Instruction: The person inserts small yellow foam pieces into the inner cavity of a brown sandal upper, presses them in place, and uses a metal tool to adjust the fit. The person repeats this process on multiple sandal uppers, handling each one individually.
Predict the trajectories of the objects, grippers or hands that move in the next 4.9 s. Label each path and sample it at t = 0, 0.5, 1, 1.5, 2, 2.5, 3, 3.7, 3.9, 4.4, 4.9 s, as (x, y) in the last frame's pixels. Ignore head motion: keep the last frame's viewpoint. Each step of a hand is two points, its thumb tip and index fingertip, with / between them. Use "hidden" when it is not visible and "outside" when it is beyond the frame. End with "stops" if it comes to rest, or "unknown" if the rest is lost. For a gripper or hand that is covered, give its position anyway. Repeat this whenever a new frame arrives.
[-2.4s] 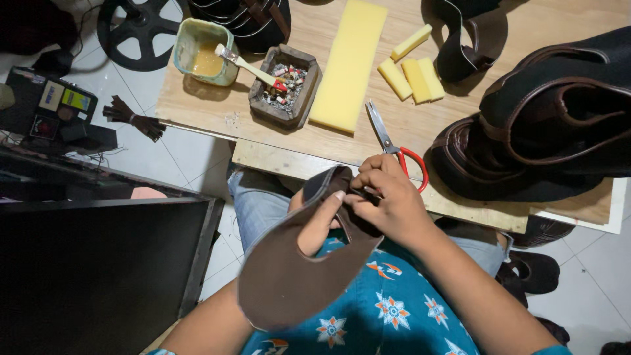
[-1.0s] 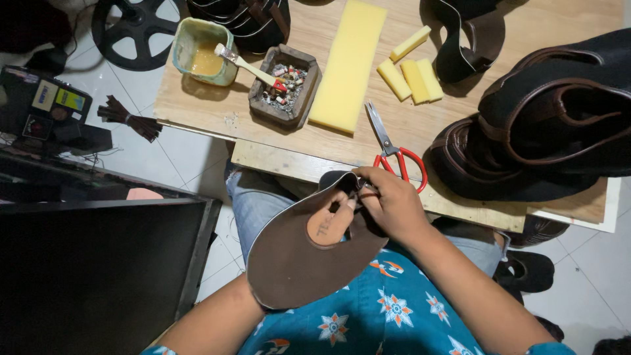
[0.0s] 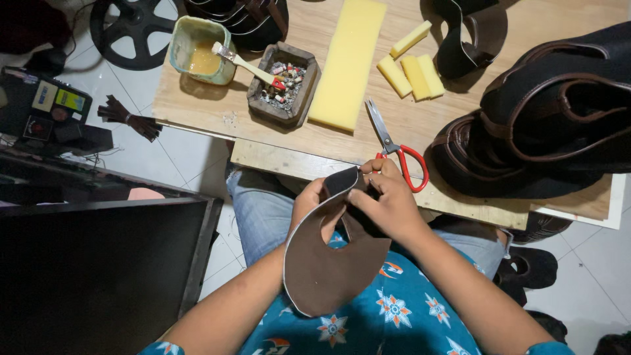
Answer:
brown sandal upper: (330, 251) (315, 239) (314, 244) (299, 241) (291, 225) (315, 212) (334, 252) (336, 264) (339, 260) (313, 259) (291, 214)
thin metal rod tool: (373, 175) (362, 193) (379, 181) (416, 183) (404, 180) (401, 181) (411, 184) (432, 175) (441, 175) (429, 160) (429, 179)
left hand: (351, 193)/(350, 177) (356, 240)/(331, 175) (355, 226)/(351, 187) (371, 237)/(363, 191) (347, 199)/(350, 193) (359, 197)/(351, 182) (357, 208)/(366, 197) (356, 208)/(368, 186) (357, 215)/(373, 196) (361, 262)/(367, 202) (349, 202)/(360, 179)
right hand: (353, 194)/(360, 189) (348, 192)/(366, 191) (366, 181)/(364, 178) (427, 176)/(414, 178) (413, 172)/(397, 177) (410, 174)/(397, 177) (395, 183)/(385, 185) (408, 176)/(401, 178) (417, 176)/(412, 176) (416, 160)/(408, 161) (402, 179)/(393, 178)

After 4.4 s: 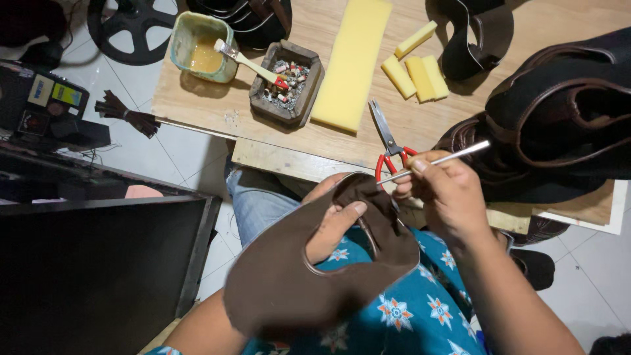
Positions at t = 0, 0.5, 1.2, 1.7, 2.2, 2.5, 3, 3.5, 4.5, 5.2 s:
brown sandal upper: (317, 264) (292, 215) (292, 210) (301, 202) (290, 206) (290, 200) (302, 198) (305, 198) (287, 217) (325, 217)
thin metal rod tool: (432, 163) (432, 182) (428, 177) (429, 179) (424, 184) (424, 188) (421, 186) (434, 182) (416, 192) (361, 196)
left hand: (366, 268)/(373, 207) (351, 204)/(362, 181) (354, 204)/(365, 180) (359, 210)/(371, 187) (356, 201)/(375, 184) (353, 196)/(370, 185) (347, 193)/(370, 185) (356, 206)/(370, 190) (339, 194)/(353, 186) (341, 199)/(348, 185)
right hand: (419, 162)/(411, 164) (404, 181)/(396, 180) (401, 180)/(391, 184) (402, 184)/(396, 187) (402, 184)/(392, 181) (401, 187)/(392, 183) (398, 189)/(390, 190) (408, 186)/(401, 187) (405, 189)/(397, 184) (363, 203)/(372, 199)

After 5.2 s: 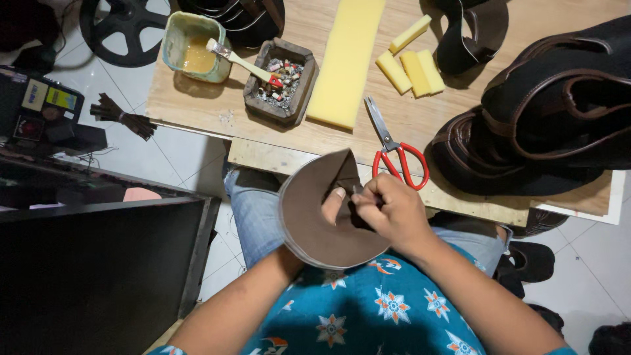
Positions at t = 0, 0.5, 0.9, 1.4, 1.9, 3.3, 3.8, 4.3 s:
brown sandal upper: (323, 215) (319, 210) (314, 199) (292, 220) (291, 222) (296, 217) (295, 223) (338, 204)
thin metal rod tool: (359, 193) (378, 172) (374, 183) (369, 184) (363, 178) (385, 176) (382, 181) (367, 183)
left hand: (339, 197)/(345, 182) (345, 195)/(361, 181) (343, 181)/(345, 171) (341, 204)/(345, 178) (342, 194)/(350, 173) (347, 189)/(355, 185) (348, 185)/(355, 190) (342, 191)/(334, 169)
right hand: (361, 200)/(370, 196) (354, 193)/(358, 183) (350, 206)/(359, 198) (349, 199)/(351, 193) (351, 186)/(356, 185) (356, 197)/(360, 182) (362, 189)/(366, 183) (353, 195)/(362, 191)

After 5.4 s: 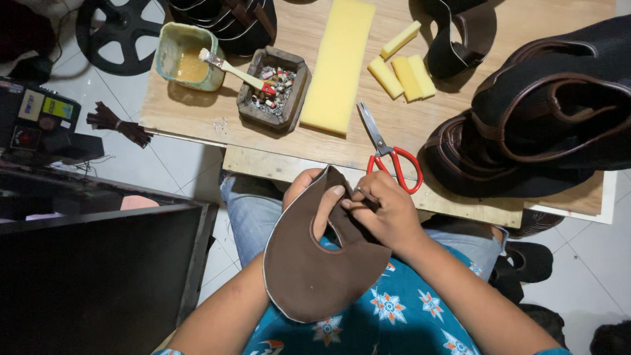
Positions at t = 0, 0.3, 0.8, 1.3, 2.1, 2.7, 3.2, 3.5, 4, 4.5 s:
brown sandal upper: (320, 251) (330, 265) (324, 275) (326, 254) (298, 214) (305, 218) (302, 220) (300, 216) (297, 209) (292, 206)
thin metal rod tool: (367, 195) (359, 210) (375, 198) (392, 177) (379, 181) (381, 168) (398, 191) (400, 191) (392, 194) (377, 196)
left hand: (335, 189)/(332, 179) (342, 192)/(335, 184) (340, 192)/(332, 182) (345, 194)/(347, 184) (350, 191)/(348, 192) (350, 214)/(338, 201) (348, 209)/(337, 202) (347, 220)/(328, 211) (337, 190)/(347, 176) (332, 190)/(343, 179)
right hand: (350, 207)/(360, 197) (344, 218)/(357, 211) (356, 203)/(369, 197) (375, 186)/(369, 189) (354, 198)/(359, 187) (379, 178)/(379, 174) (388, 189)/(383, 189) (388, 191)/(383, 191) (380, 193)/(376, 194) (369, 197)/(367, 196)

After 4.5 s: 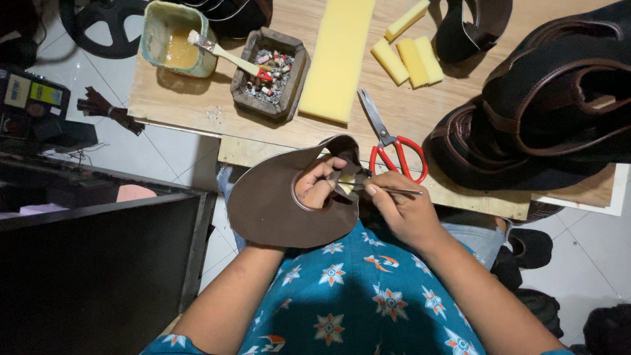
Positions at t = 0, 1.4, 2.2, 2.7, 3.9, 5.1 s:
brown sandal upper: (292, 197) (280, 196) (282, 236) (282, 238) (275, 233) (316, 229)
thin metal rod tool: (380, 187) (399, 176) (400, 194) (405, 201) (396, 227) (387, 165)
left hand: (332, 181)/(344, 169) (328, 177)/(307, 163) (321, 177)/(343, 180) (331, 178)/(351, 190) (334, 188)/(348, 188) (347, 186)/(353, 183)
right hand: (371, 189)/(369, 188) (387, 175)/(374, 175) (389, 196)/(378, 193) (388, 197)/(379, 196) (375, 220)/(370, 214) (357, 182)/(376, 173)

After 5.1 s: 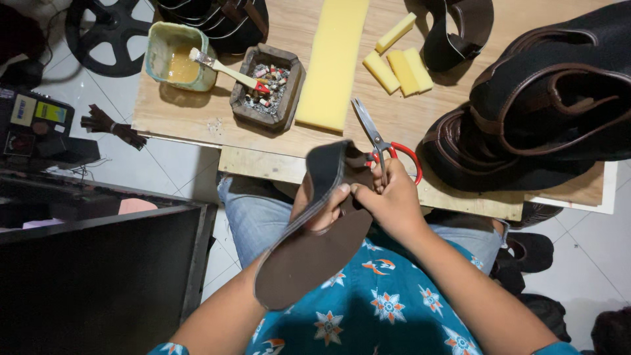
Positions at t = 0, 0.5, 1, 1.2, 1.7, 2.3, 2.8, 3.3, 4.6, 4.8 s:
brown sandal upper: (315, 235) (302, 229) (281, 219) (287, 225) (286, 228) (289, 238) (309, 258) (314, 258) (339, 264) (329, 253)
thin metal rod tool: (383, 171) (387, 168) (376, 196) (441, 204) (397, 201) (428, 192) (383, 186) (379, 184) (381, 180) (381, 189)
left hand: (344, 191)/(350, 189) (360, 219)/(353, 198) (345, 182)/(350, 172) (346, 189)/(348, 179) (349, 195)/(354, 185) (355, 192)/(365, 180) (363, 217)/(368, 209) (362, 252)/(377, 233) (357, 193)/(361, 184) (351, 201)/(354, 189)
right hand: (354, 188)/(372, 179) (355, 188)/(371, 180) (355, 197)/(355, 190) (415, 188)/(402, 179) (379, 195)/(374, 197) (405, 183)/(390, 188) (358, 205)/(366, 205) (360, 204)/(362, 201) (359, 201)/(357, 192) (362, 205)/(369, 200)

